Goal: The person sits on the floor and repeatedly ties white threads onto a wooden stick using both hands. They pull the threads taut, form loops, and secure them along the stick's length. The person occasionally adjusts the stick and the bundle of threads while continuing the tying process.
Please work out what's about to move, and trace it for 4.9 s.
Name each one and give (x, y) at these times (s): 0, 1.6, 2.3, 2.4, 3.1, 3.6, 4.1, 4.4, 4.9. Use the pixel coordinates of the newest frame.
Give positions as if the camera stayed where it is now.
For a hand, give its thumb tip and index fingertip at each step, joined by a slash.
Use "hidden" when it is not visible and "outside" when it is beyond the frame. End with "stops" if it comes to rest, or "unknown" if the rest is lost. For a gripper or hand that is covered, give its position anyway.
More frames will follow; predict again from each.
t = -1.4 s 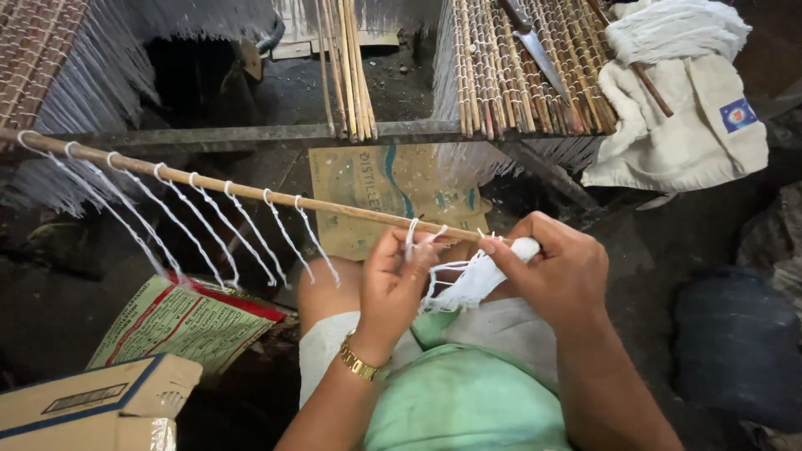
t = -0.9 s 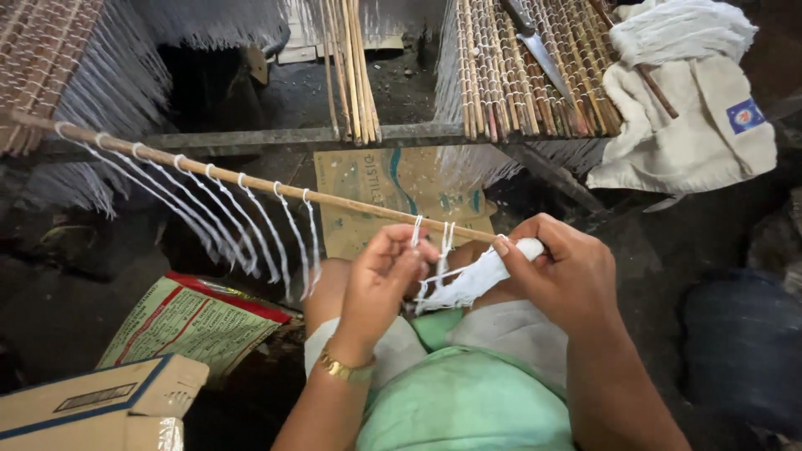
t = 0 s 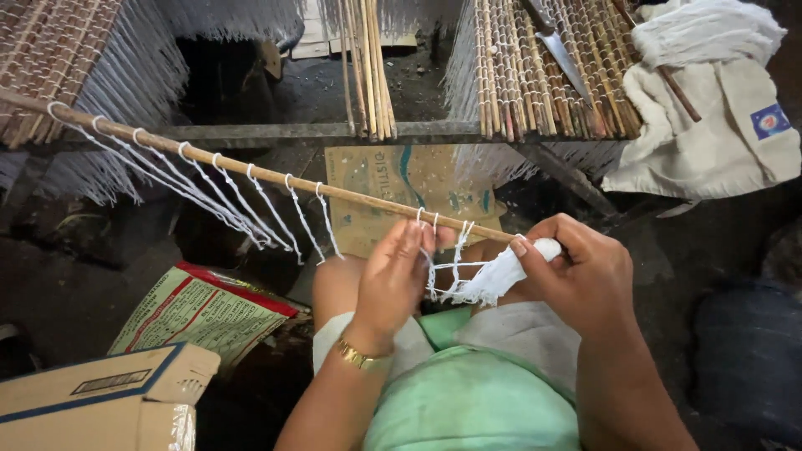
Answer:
wooden stick with a full row of white threads: (273, 177) (344, 138) (287, 179) (288, 181) (275, 183) (216, 184) (197, 195) (195, 201) (227, 192)
bundle of white threads: (504, 272) (543, 241) (506, 263) (502, 271) (500, 272) (605, 240) (535, 267) (684, 281) (567, 311)
left hand: (409, 226)/(428, 250) (493, 314)/(485, 316) (507, 261)/(485, 260) (489, 247)/(489, 255) (471, 236)/(480, 222) (377, 200)/(398, 199) (362, 208)/(388, 217) (333, 205)/(362, 206) (395, 211)/(416, 225)
right hand: (528, 246)/(531, 247) (573, 197)/(570, 187) (520, 247)/(518, 243) (519, 253)/(513, 250) (504, 253)/(513, 251) (704, 238)/(697, 222) (542, 270)/(533, 258) (725, 309)/(714, 300) (482, 288)/(483, 280)

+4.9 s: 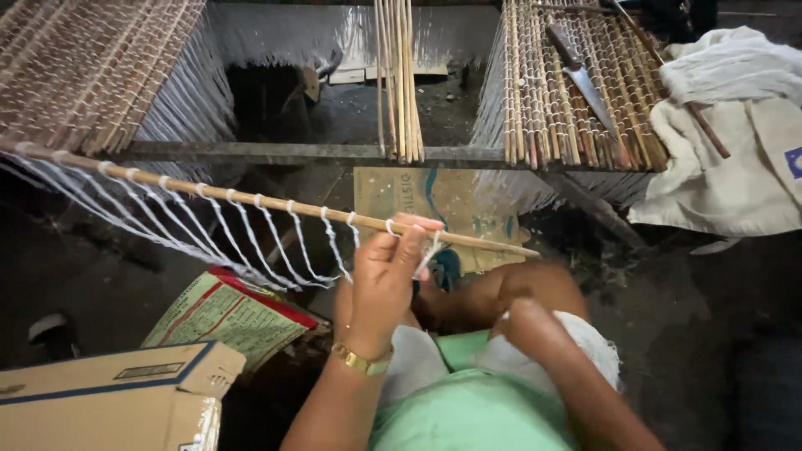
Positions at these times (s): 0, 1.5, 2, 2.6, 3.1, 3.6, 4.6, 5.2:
wooden stick with a full row of white threads: (269, 203) (447, 113) (550, 125) (309, 40) (213, 7) (179, 60) (183, 48) hidden
bare wooden stick: (380, 73) (380, 73) (380, 73) (380, 73) (380, 73) (380, 73) (380, 73) (712, 227)
bundle of white threads: (586, 343) (565, 333) stops
left hand: (416, 228)/(435, 243) (378, 268)/(379, 270) (317, 95)/(329, 91) outside (164, 79)/(167, 81) (153, 136)/(155, 141) (372, 121)/(364, 107) (539, 298)/(547, 292)
right hand: (499, 314)/(500, 305) (684, 184)/(672, 166) unknown

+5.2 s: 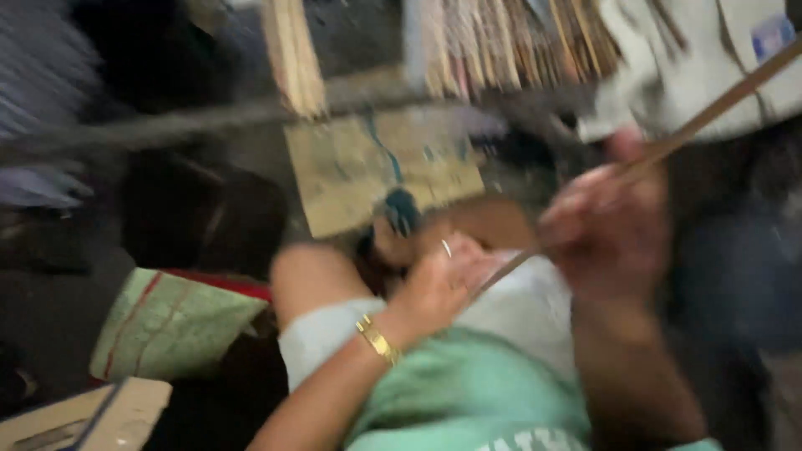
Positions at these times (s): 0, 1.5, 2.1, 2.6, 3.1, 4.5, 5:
bare wooden stick: (664, 148) (626, 311) (601, 280) (492, 288) (488, 296) (471, 294) (493, 251)
bundle of white threads: (533, 278) (518, 273) (478, 263) (354, 238) (347, 233) (422, 333) (469, 265)
left hand: (477, 258)/(487, 247) (448, 258)/(457, 261) (407, 239)/(399, 223) (345, 238)/(322, 218) (341, 241)/(333, 224) (442, 298)/(457, 331) (329, 253)/(355, 241)
right hand: (613, 197)/(618, 135) (686, 324)/(690, 303) (648, 306)/(631, 284) (540, 296)/(530, 294) (516, 311)/(493, 307) (476, 274)/(454, 260) (463, 274)/(454, 250)

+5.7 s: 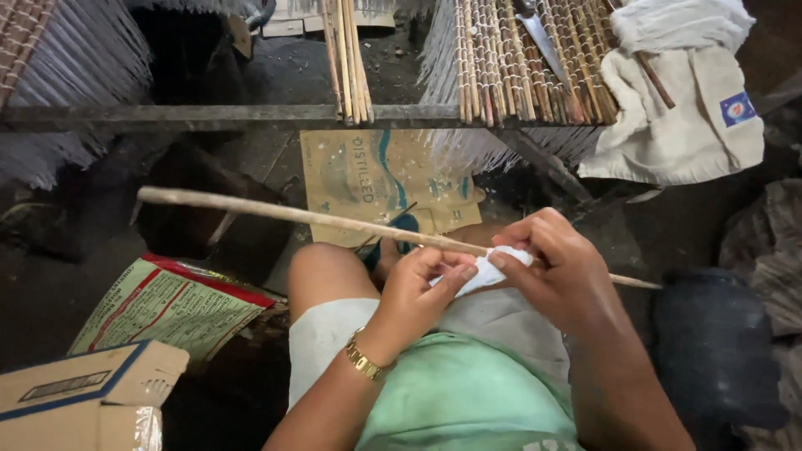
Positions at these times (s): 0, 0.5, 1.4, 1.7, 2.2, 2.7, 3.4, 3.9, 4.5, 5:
bare wooden stick: (407, 236) (412, 224) (399, 224) (403, 223) (404, 226) (410, 231) (406, 220) (411, 218) (421, 216) (484, 208)
bundle of white threads: (486, 269) (478, 265) (462, 271) (460, 274) (466, 271) (464, 272) (460, 273) (456, 272) (451, 264) (494, 255)
left hand: (472, 268)/(474, 260) (465, 259)/(465, 254) (405, 236)/(417, 231) (409, 237)/(417, 246) (441, 261)/(433, 257) (432, 249)/(443, 251) (380, 225)/(391, 249) (382, 221)/(396, 240) (333, 213)/(349, 222) (278, 208)/(285, 200)
right hand: (495, 261)/(525, 270) (482, 254)/(509, 263) (476, 252)/(495, 257) (485, 248)/(485, 252) (485, 252)/(485, 259) (476, 252)/(507, 270) (474, 247)/(482, 254) (475, 241)/(471, 235) (474, 238)/(477, 225) (519, 223)/(521, 209)

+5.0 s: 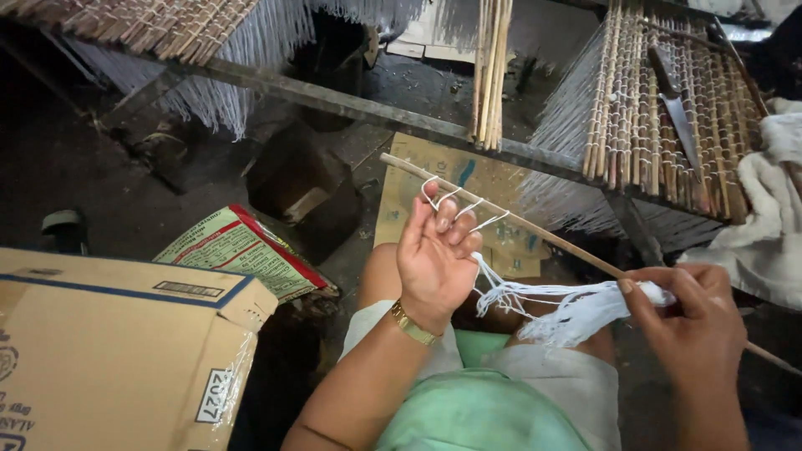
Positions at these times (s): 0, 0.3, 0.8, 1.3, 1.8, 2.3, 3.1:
bare wooden stick: (595, 262) (634, 250) (667, 210) (634, 240) (621, 241) (510, 217) (468, 194)
bundle of white threads: (591, 309) (612, 299) (658, 284) (625, 298) (590, 287) (563, 301) (566, 295)
left hand: (422, 201)/(431, 196) (418, 201)/(433, 213) (472, 212)/(481, 194) (483, 199)/(501, 158) (496, 205)/(506, 180) (526, 235)/(541, 228) (531, 251)/(543, 253)
right hand: (629, 286)/(635, 274) (681, 271)/(686, 265) (719, 239)/(728, 240) (664, 261)/(682, 249) (642, 262)/(644, 247) (624, 274)/(607, 263) (603, 277)/(603, 269)

